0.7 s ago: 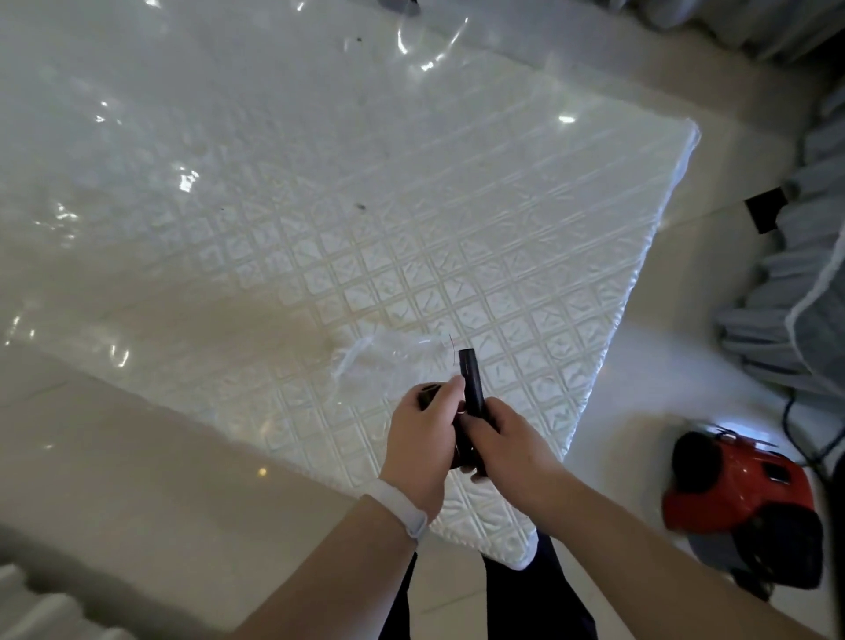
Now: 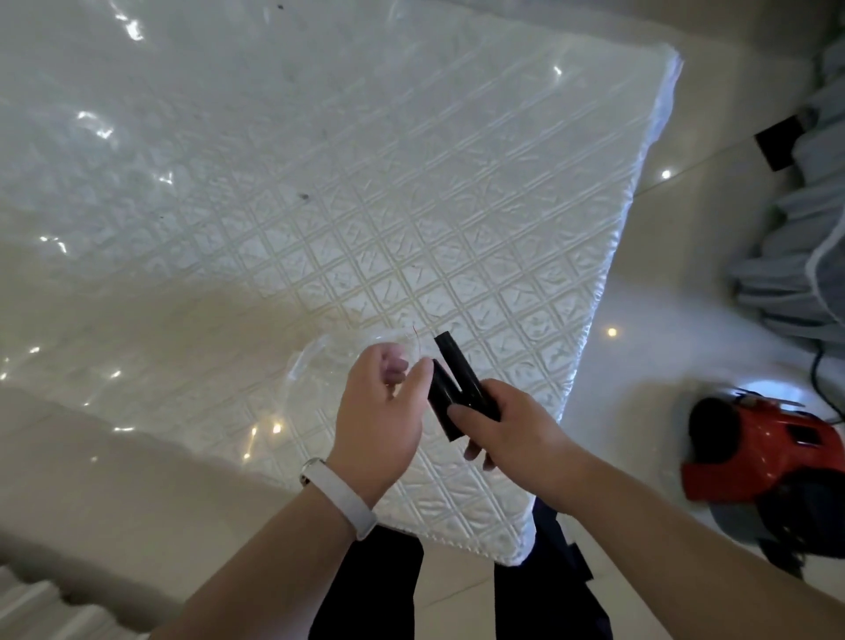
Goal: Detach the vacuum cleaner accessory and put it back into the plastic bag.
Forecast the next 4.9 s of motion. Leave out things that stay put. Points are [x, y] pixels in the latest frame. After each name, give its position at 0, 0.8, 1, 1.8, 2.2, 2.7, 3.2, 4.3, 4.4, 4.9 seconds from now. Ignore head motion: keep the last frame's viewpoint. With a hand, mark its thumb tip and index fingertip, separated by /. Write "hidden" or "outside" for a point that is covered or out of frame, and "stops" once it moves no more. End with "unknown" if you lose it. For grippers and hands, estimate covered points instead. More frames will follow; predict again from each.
pair of black vacuum nozzle attachments: [458, 389] [398, 412] [387, 405] [394, 397] [388, 391] [406, 394] [400, 372] [419, 368] [412, 368] [426, 334]
clear zip bag with red seal line: [346, 369] [328, 368] [312, 355] [351, 374] [360, 385] [398, 396] [405, 368] [414, 359] [414, 356] [430, 315]
left hand: [423, 358]/[411, 358] [338, 356]/[346, 360] [358, 372]/[364, 373] [357, 400]/[373, 401] [375, 394]/[392, 399] [372, 398]/[396, 399] [357, 371]/[369, 358] [353, 338]/[353, 303] [359, 330]/[351, 298] [382, 268]/[389, 267]
right hand: [450, 406]/[453, 408] [395, 414]/[401, 432] [376, 402]/[383, 424] [391, 396]/[385, 403] [417, 401]/[410, 380] [433, 364]/[441, 382] [473, 345]/[454, 337] [462, 347]/[479, 348] [469, 348]/[466, 331] [478, 286]/[484, 291]

